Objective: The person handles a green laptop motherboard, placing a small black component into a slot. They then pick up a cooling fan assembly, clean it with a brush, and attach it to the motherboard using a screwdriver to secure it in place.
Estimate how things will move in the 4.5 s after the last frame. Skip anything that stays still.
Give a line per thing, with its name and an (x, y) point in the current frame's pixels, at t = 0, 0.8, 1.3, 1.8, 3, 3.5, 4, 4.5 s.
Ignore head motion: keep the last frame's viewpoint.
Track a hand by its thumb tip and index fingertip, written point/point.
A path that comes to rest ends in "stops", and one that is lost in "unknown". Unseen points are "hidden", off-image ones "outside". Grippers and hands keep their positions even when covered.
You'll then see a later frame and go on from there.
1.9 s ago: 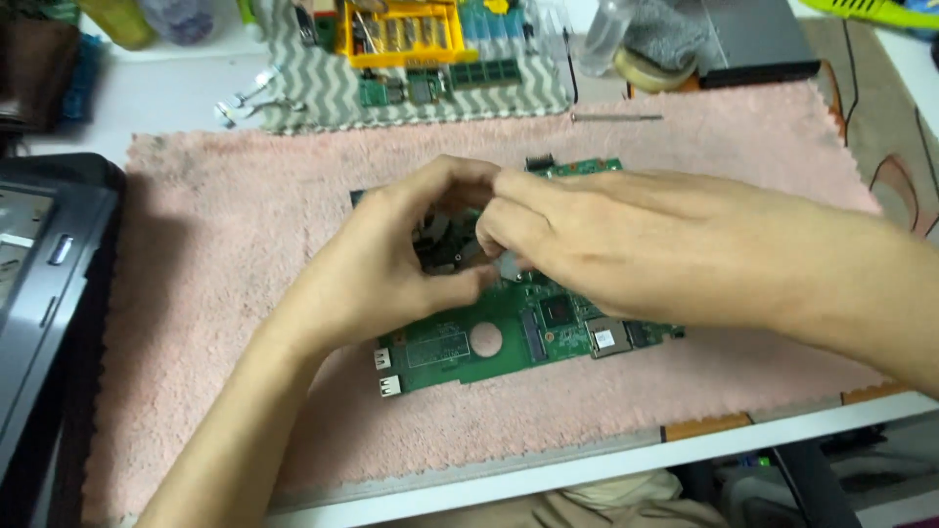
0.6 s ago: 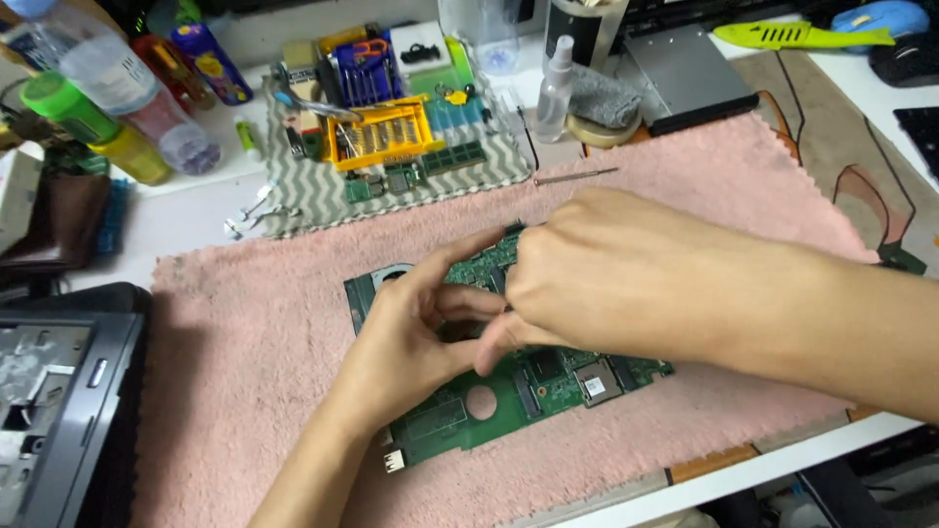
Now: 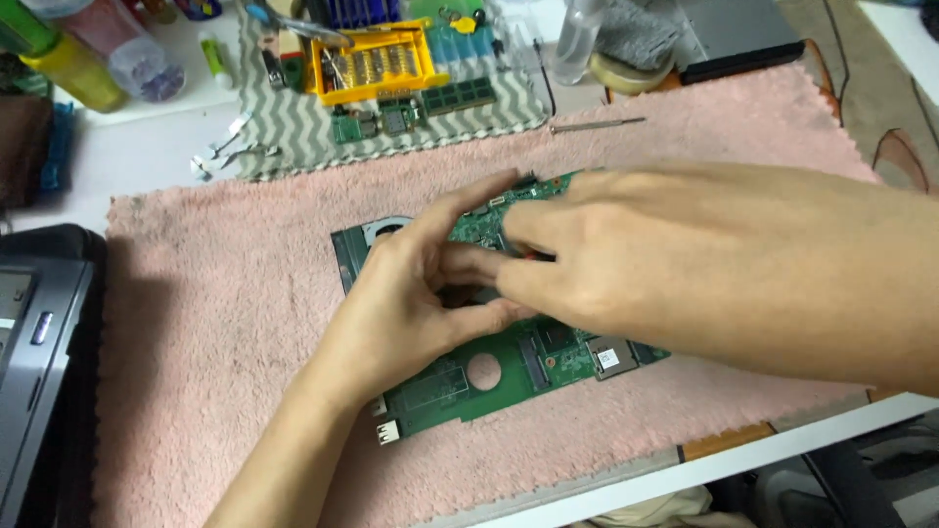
red-handled screwdriver: hidden (525, 258) (517, 270) (509, 282) (603, 212) (573, 233) (539, 283) (489, 192)
left hand: (531, 314)/(515, 174) (541, 314)/(504, 154) (540, 325)/(501, 161) (529, 315)/(498, 183) (559, 299)/(535, 191) (566, 314)/(522, 191) (487, 280)/(442, 154) (472, 266)/(434, 139)
right hand: (617, 272)/(530, 289) (507, 324)/(628, 270) (508, 281)/(627, 232) (516, 287)/(516, 258) (668, 210)/(733, 182) (552, 296)/(664, 233) (540, 274)/(637, 229) (494, 207)/(469, 194)

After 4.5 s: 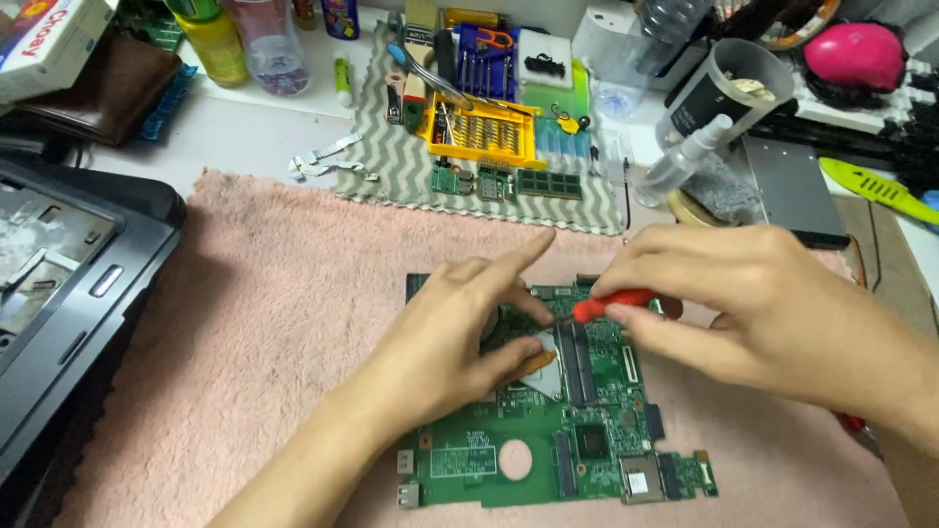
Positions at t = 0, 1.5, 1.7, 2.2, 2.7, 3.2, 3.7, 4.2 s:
red-handled screwdriver: (609, 305) hidden hidden hidden (564, 311) (573, 308) (575, 311) hidden
left hand: (544, 354)/(554, 233) (538, 350)/(560, 254) (539, 349)/(558, 253) (536, 347)/(550, 244) (531, 345)/(552, 245) (535, 346)/(546, 239) (535, 345)/(544, 236) (533, 343)/(539, 210)
right hand: (610, 320)/(588, 299) (573, 330)/(576, 321) (544, 324)/(583, 314) (550, 330)/(550, 306) (576, 329)/(558, 329) (553, 329)/(566, 316) (544, 341)/(564, 312) (567, 322)/(595, 301)

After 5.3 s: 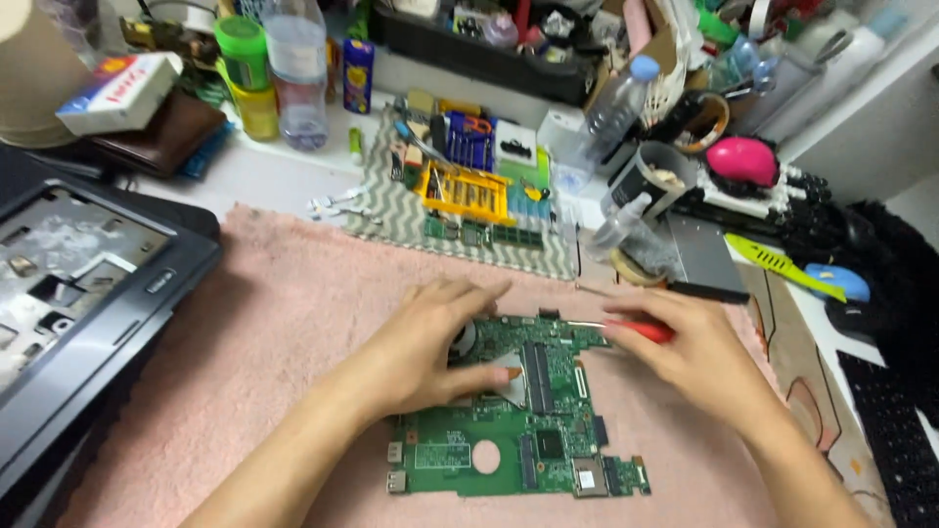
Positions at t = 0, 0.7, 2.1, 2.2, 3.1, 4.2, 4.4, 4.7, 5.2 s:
green laptop motherboard: (506, 405) (506, 405) (525, 373) (532, 367) (500, 389) (477, 394) stops
red-handled screwdriver: (634, 330) (655, 338) (674, 349) stops
left hand: (509, 383)/(511, 282) (519, 416)/(528, 285) (406, 215)/(439, 233) (406, 219)/(460, 261) (440, 264)/(463, 307) (429, 262)/(445, 310) (428, 261)/(438, 308) (419, 273)/(404, 308) (433, 247)/(466, 271)
right hand: (607, 332)/(601, 315) (615, 329)/(610, 319) (627, 370)/(602, 371) (631, 369)/(592, 351) (603, 390)/(581, 347) (596, 402)/(558, 388) (598, 347)/(613, 383) (540, 249)/(534, 242) (546, 248)/(546, 243)

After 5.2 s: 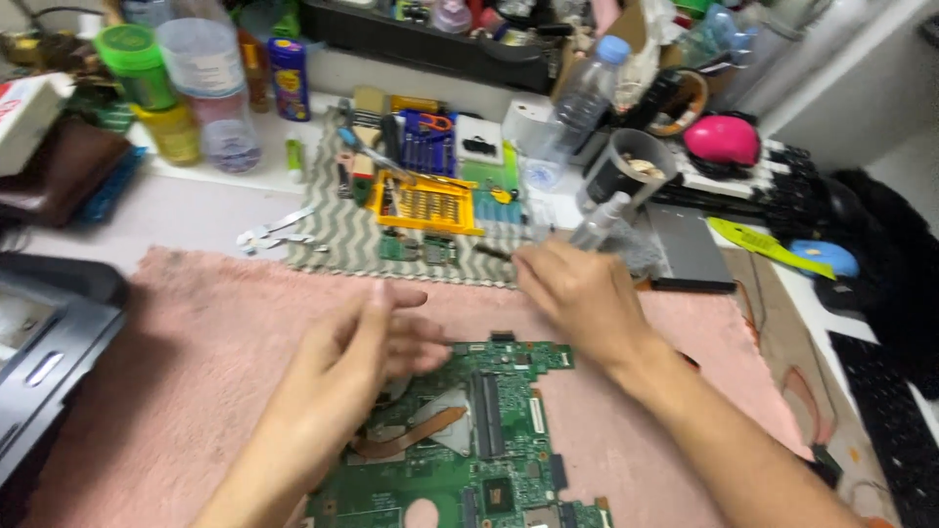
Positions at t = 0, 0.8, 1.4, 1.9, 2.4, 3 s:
green RAM stick: (496, 252) (585, 461) (617, 456) (627, 475) (590, 428) (595, 457)
red and yellow handled brush: (822, 463) (756, 444) outside outside outside outside
left hand: (384, 287)/(429, 304) (576, 385)/(650, 437) (623, 405)/(677, 417) (613, 404)/(705, 434) (603, 373)/(630, 397) (588, 361)/(649, 399)
right hand: (519, 264)/(518, 257) (766, 478)/(778, 450) outside/(721, 512) (769, 525)/(742, 491) (816, 509)/(799, 504) outside

